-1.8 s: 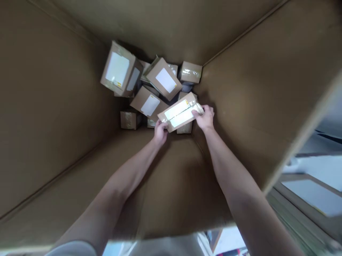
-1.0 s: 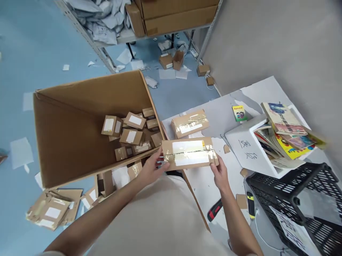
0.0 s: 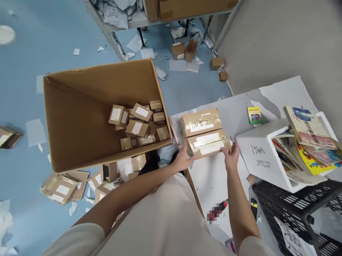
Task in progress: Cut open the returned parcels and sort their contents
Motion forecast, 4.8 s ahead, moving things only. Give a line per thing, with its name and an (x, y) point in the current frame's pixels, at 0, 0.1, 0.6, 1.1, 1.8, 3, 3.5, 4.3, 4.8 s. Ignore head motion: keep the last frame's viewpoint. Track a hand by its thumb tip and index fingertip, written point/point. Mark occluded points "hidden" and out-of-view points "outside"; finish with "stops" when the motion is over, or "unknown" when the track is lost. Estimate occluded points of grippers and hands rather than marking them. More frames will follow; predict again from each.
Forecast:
taped cardboard parcel with white labels: (142, 112) (142, 112) (142, 112) (141, 112) (122, 113) (224, 182) (224, 179) (225, 180) (222, 175)
left hand: (196, 158)/(187, 141) (192, 156)/(187, 141) (130, 118)/(129, 117) (134, 114)/(131, 110) (103, 111)/(99, 103) (222, 180)/(227, 162) (220, 179)/(222, 160) (224, 175)/(223, 168) (222, 171)/(221, 163)
right hand: (223, 147)/(235, 141) (224, 144)/(244, 138) (136, 112)/(138, 112) (142, 116)/(143, 117) (131, 110)/(138, 109) (236, 210)/(235, 199) unknown

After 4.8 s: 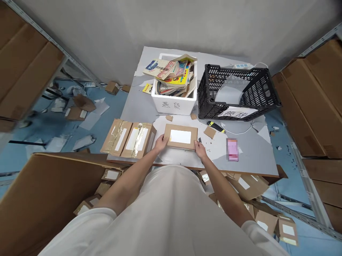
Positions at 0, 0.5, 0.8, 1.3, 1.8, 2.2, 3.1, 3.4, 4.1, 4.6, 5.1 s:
red and black box cutter: (200, 142) (200, 142) (200, 142) (200, 142) (200, 142) (200, 142) (200, 142) (200, 142) (200, 142) (202, 148) (178, 136)
left hand: (169, 138)/(167, 134) (168, 148)/(165, 139) (170, 146)/(167, 140) (165, 138)/(166, 140) (164, 148)/(164, 140) (165, 145)/(164, 139) (165, 151)/(165, 142) (165, 149)/(165, 143) (169, 144)/(165, 137) (174, 151)/(176, 147) (173, 153)/(177, 145)

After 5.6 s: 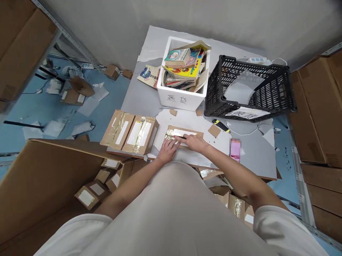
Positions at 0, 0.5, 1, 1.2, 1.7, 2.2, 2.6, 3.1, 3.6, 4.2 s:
red and black box cutter: (183, 138) (189, 138) (215, 147) (217, 149) (215, 151) (209, 155) (216, 160) (203, 140) (203, 139) (212, 150)
left hand: (175, 151)/(180, 143) (174, 151)/(180, 143) (174, 151)/(180, 144) (174, 151)/(181, 144) (181, 150)/(181, 130) (182, 148)/(181, 128) (183, 148)/(180, 127) (184, 145)/(175, 132) (178, 144)/(176, 137) (176, 129)/(172, 126)
right hand: (187, 142)/(175, 138) (191, 143)/(179, 138) (219, 150)/(204, 145) (226, 153)/(209, 147) (214, 156)/(213, 146) (211, 163)/(207, 151) (215, 167)/(214, 156) (201, 138)/(201, 136) (201, 139)/(201, 136) (210, 147)/(209, 145)

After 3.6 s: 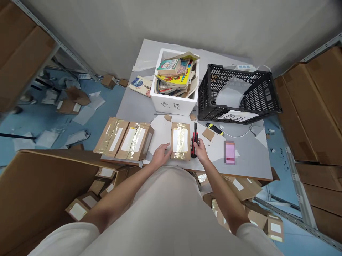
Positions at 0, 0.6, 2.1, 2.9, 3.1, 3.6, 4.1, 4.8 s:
red and black box cutter: (194, 142) (202, 152) (206, 158) (210, 166) (203, 153) (201, 150) (200, 158) (203, 143)
left hand: (171, 149)/(170, 142) (170, 134)/(166, 131) (177, 149)/(175, 130) (176, 151)/(172, 128) (171, 149)/(163, 135) (166, 144)/(166, 144) (166, 158)/(163, 147) (169, 145)/(165, 137)
right hand: (194, 142)/(195, 140) (203, 149)/(203, 148) (208, 161)/(205, 151) (207, 165)/(211, 156) (198, 152)/(200, 149) (197, 149)/(199, 147) (195, 159)/(197, 154) (199, 141)/(201, 143)

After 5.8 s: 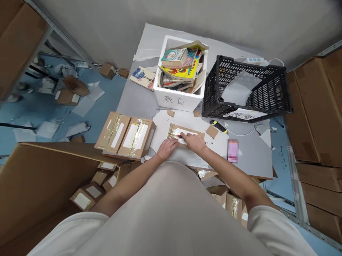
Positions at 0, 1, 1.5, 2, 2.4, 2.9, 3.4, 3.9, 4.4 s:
red and black box cutter: (183, 136) (212, 154) (215, 153) (214, 165) (205, 154) (200, 148) (199, 158) (210, 145) (210, 157)
left hand: (175, 146)/(180, 145) (183, 150)/(184, 128) (182, 149)/(185, 127) (182, 147)/(184, 126) (187, 144)/(176, 127) (176, 148)/(176, 138) (186, 129)/(183, 119) (179, 139)/(179, 128) (185, 150)/(181, 129)
right hand: (188, 140)/(182, 134) (212, 152)/(209, 147) (213, 152)/(210, 149) (212, 160)/(207, 159) (207, 150)/(204, 148) (200, 145)/(199, 144) (199, 156)/(200, 153) (209, 145)/(208, 140) (208, 156)/(209, 145)

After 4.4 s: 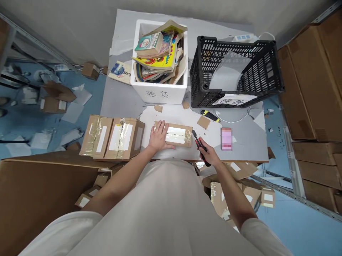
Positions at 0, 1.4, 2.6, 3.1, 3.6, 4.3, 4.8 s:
red and black box cutter: (201, 149) (204, 142) (199, 151) stops
left hand: (175, 145)/(168, 124) (175, 144)/(170, 128) (161, 145)/(162, 120) (161, 138)/(164, 123) (163, 146)/(163, 123) (164, 146)/(162, 120) (163, 146)/(161, 120)
right hand: (199, 148)/(200, 137) (202, 149)/(204, 137) (181, 132)/(176, 127) (183, 145)/(183, 144) (186, 145)/(191, 132) unknown

